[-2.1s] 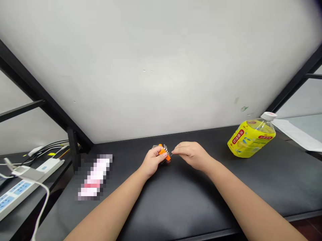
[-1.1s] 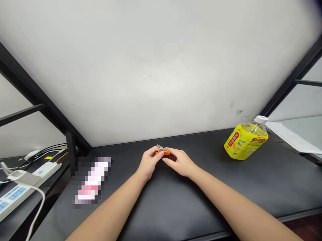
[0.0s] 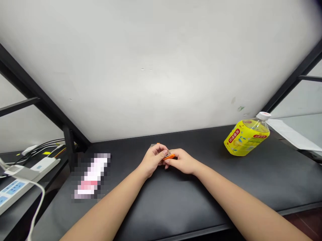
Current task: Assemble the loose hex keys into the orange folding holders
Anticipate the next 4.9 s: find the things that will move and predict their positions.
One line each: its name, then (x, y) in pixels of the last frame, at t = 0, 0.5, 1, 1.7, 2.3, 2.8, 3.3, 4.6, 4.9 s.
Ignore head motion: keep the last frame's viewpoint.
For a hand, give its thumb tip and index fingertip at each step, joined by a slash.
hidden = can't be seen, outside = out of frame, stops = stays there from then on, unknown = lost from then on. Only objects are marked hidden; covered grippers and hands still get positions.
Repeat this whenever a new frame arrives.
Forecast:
orange holder with hex keys: (169, 156) (168, 156) (178, 142) stops
orange holder with hex keys: (152, 145) (152, 145) (157, 147) (159, 149) stops
large silver hex key: hidden hidden hidden hidden hidden (166, 150) (169, 148) (166, 159) (166, 159)
left hand: (169, 150)/(167, 152) (171, 161)/(173, 154) (158, 148)/(160, 142) (159, 151)/(157, 143) (159, 153)/(158, 146) stops
right hand: (166, 161)/(165, 166) (166, 163)/(168, 168) (176, 144)/(178, 147) (175, 148)/(175, 140) (178, 140)/(177, 134) (168, 157)/(163, 150) (173, 150)/(167, 149) (174, 148)/(172, 147) (170, 152)/(172, 150)

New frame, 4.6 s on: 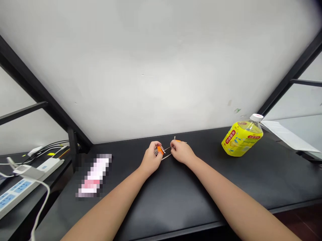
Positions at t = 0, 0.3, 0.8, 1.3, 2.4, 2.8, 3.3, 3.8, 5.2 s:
silver hex key: (168, 149) (168, 152) (163, 156) (165, 158) stops
right hand: (174, 148)/(171, 148) (170, 152)/(171, 150) (172, 157)/(168, 157) (166, 153)/(164, 148) (174, 155)/(172, 157) (168, 153)/(166, 154) (165, 152)/(166, 154) (174, 154)/(176, 154) (167, 153)/(165, 151)

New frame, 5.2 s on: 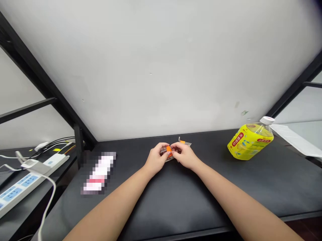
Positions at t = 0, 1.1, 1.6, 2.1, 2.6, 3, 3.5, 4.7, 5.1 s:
small silver hex key: hidden hidden hidden hidden (172, 148) (172, 147) (172, 148) hidden (173, 155)
right hand: (172, 153)/(170, 151) (178, 150)/(175, 149) (179, 155)/(174, 155) (181, 154)/(177, 154) (173, 151)/(171, 150) (172, 151)/(170, 149) (176, 151)/(174, 148) (172, 155)/(171, 153) (182, 150)/(179, 150)

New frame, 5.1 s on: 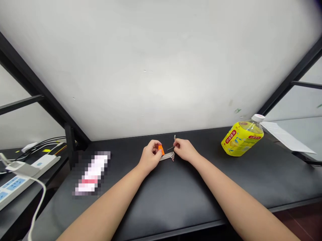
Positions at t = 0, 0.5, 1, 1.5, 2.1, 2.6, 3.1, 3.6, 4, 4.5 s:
orange holder with hex keys: (161, 149) (160, 149) (159, 147) (156, 142) (158, 143) (160, 145) stops
large silver hex key: (167, 158) (167, 158) (167, 158) (165, 157) (168, 145) (168, 148) (167, 149) hidden hidden hidden
silver hex key: (167, 157) (167, 157) (167, 157) (167, 157) (167, 157) (167, 157) (167, 157) (167, 157) (166, 158) (168, 147)
left hand: (160, 151)/(161, 146) (161, 150)/(161, 145) (159, 148)/(158, 142) (156, 145)/(155, 138) (158, 145)/(158, 140) (160, 147)/(161, 143) (162, 149)/(162, 146) (159, 146)/(159, 143) stops
right hand: (177, 149)/(174, 148) (176, 150)/(173, 151) (174, 156)/(170, 156) (175, 160)/(173, 158) (173, 149)/(170, 149) (175, 148)/(171, 149) (170, 151)/(169, 152) (170, 159)/(169, 158) (175, 162)/(174, 162) (176, 150)/(175, 152)

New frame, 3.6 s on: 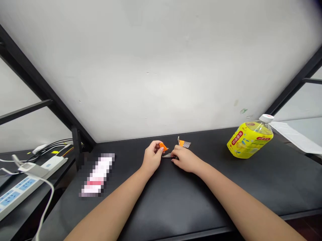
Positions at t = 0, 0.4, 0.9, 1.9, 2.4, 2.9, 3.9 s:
silver hex key: (168, 157) (170, 160) (172, 149) (172, 150) (172, 150) (172, 149) (169, 152)
left hand: (162, 148)/(163, 145) (163, 149)/(163, 145) (163, 149)/(164, 146) (164, 150)/(165, 147) (165, 151)/(166, 148) stops
right hand: (174, 160)/(173, 160) (179, 164)/(178, 164) (180, 152)/(179, 154) (179, 148)/(176, 152) (179, 148)/(176, 152) (179, 148)/(176, 151) (169, 152)/(172, 156)

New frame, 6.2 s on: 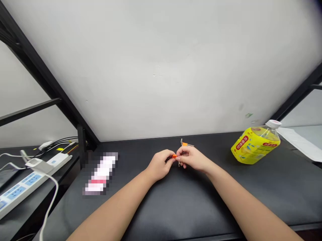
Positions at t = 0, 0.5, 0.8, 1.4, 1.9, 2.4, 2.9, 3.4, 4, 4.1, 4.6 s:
orange holder with hex keys: (174, 156) (172, 153) (171, 152) (167, 150) (169, 151) (172, 155) (167, 149) (168, 150) (169, 151) (169, 151) (173, 155)
silver hex key: hidden hidden hidden (177, 162) (176, 151) (176, 156) hidden hidden hidden hidden hidden
left hand: (174, 158)/(177, 159) (172, 155)/(173, 154) (171, 154)/(172, 154) (168, 152)/(170, 151) (169, 153)/(171, 152) (173, 156)/(176, 157) (168, 152)/(170, 152) (168, 152)/(170, 152) (169, 152)/(171, 152) (169, 153)/(172, 153) (173, 156)/(176, 158)
right hand: (176, 158)/(178, 158) (176, 155)/(177, 156) (177, 154)/(179, 156) (186, 164)/(184, 163) (183, 156)/(182, 155) (173, 156)/(177, 157) (182, 156)/(181, 158) (183, 158)/(182, 161) (185, 158)/(184, 158) (184, 157)/(182, 158) (183, 155)/(182, 157)

